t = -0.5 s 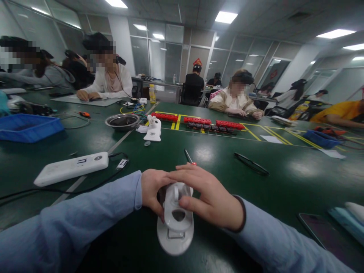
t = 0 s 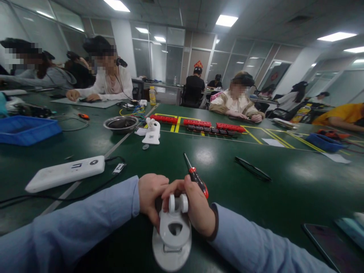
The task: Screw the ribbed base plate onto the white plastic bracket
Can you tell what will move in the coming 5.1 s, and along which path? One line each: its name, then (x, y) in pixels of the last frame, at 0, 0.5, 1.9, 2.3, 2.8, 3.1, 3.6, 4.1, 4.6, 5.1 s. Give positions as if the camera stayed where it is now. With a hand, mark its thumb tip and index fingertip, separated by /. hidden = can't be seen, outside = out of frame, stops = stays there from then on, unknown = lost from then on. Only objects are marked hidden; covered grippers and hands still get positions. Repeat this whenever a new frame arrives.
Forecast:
white plastic bracket with ribbed base: (172, 233) (173, 235) (175, 234) (175, 234) (175, 234) (175, 234) (179, 198) (177, 215) (176, 226) (177, 239)
white forked plastic pivot piece: (178, 203) (178, 203) (178, 207) (178, 207) (178, 207) (178, 207) (177, 193) (176, 180) (178, 184) (179, 188)
round metal washer: hidden hidden hidden (169, 193) (191, 186) (202, 166) (198, 176) (178, 204) (176, 213) hidden
right hand: (190, 173)/(161, 201) (185, 173)/(167, 211) (221, 149)/(204, 161) (181, 200)/(173, 189) (199, 184)/(189, 182) (205, 167)/(206, 158) (200, 179)/(200, 185) (185, 205)/(187, 209) (190, 207)/(185, 187) (191, 213)/(180, 194)

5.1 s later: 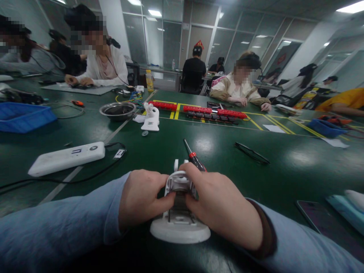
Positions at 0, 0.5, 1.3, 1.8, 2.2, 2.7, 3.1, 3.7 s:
white plastic bracket with ribbed base: (179, 210) (180, 202) (180, 193) stops
red and black screwdriver: (194, 159) (194, 159) (217, 140) (249, 118) (298, 130) (299, 144) (270, 136) (268, 127)
small metal screw: hidden hidden hidden hidden (167, 161) (174, 174) (174, 170) (175, 156)
right hand: (192, 191)/(181, 174) (192, 169)/(188, 159) (217, 133)/(209, 125) (246, 115)/(241, 111) (294, 115)/(274, 125) (289, 129)/(272, 136) (255, 128)/(247, 135) (264, 116)/(250, 124)

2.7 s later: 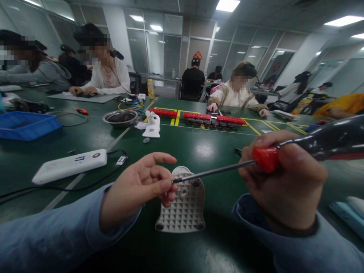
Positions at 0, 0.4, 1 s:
red and black screwdriver: (284, 155) (260, 147) (261, 138)
small metal screw: (175, 181) (175, 177) (176, 164)
left hand: (175, 181)/(173, 161) (172, 179)/(175, 157) (163, 155)/(164, 145)
right hand: (277, 142)/(263, 147) (248, 139)/(242, 145) (257, 128)/(245, 135)

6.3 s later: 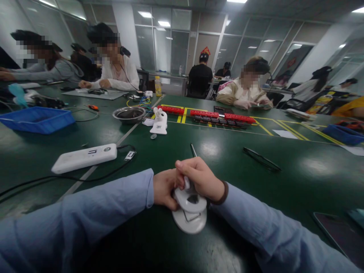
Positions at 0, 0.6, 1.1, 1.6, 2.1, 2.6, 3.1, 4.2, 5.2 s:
white plastic bracket with ribbed base: (189, 208) (187, 200) (194, 185) (194, 154) (198, 149) (179, 203) (177, 209) (181, 206) (182, 211)
white forked plastic pivot piece: (185, 183) (206, 155) (226, 162) (226, 162) (226, 162) (226, 162) (216, 160) (178, 181) (184, 183)
left hand: (182, 209)/(188, 198) (177, 203)/(184, 158) (184, 189)/(179, 133) (177, 156)/(190, 151) (178, 167)/(185, 168) (160, 153)/(165, 154) (171, 177)/(174, 176) (172, 197)/(176, 178) unknown
right hand: (175, 162)/(182, 188) (205, 152)/(210, 159) (188, 154)/(184, 157) (202, 141)/(206, 130) (210, 135)/(213, 128) (176, 174)/(175, 170) (213, 166)/(217, 161) (177, 188)/(174, 175) (185, 180)/(174, 164)

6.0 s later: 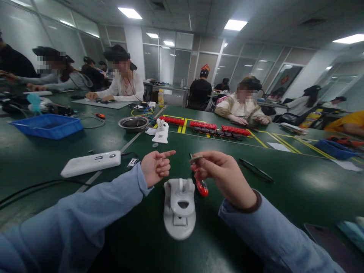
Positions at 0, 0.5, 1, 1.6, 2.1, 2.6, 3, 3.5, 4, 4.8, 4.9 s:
white plastic bracket with ribbed base: (179, 209) (180, 205) (181, 185) (179, 187) (181, 203) stops
white forked plastic pivot piece: (184, 186) (185, 176) (178, 160) (179, 160) hidden hidden hidden hidden hidden hidden hidden
round metal washer: (196, 159) (207, 163) (181, 181) (179, 182) hidden hidden hidden hidden hidden hidden hidden
red and black screwdriver: (200, 180) (200, 180) (200, 180) (200, 180) (200, 180) (200, 180) (204, 168) (246, 132) (239, 152) (235, 160) (236, 157)
left hand: (165, 156)/(176, 154) (180, 194)/(182, 185) (178, 184)/(172, 190) (175, 182)/(167, 191) unknown
right hand: (198, 160)/(194, 157) (205, 165)/(206, 163) (185, 183)/(186, 184) (185, 178)/(185, 168) (185, 187)/(186, 183) (198, 160)/(201, 163) (202, 161)/(199, 160) (241, 131)/(242, 130) (252, 143)/(236, 149) (236, 158)/(230, 156) (236, 153)/(229, 153)

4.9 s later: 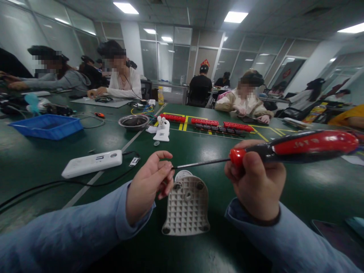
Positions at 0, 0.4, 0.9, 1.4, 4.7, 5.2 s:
white plastic bracket with ribbed base: (187, 204) (187, 204) (187, 204) (187, 204) (177, 187) (183, 197)
left hand: (173, 163)/(171, 157) (162, 152)/(169, 151) (175, 161)/(179, 179) (173, 162)/(175, 179) (170, 174)/(186, 174) (176, 177)/(198, 189)
right hand: (247, 150)/(238, 150) (255, 135)/(242, 142) (253, 133)/(240, 142) (245, 135)/(235, 143) unknown

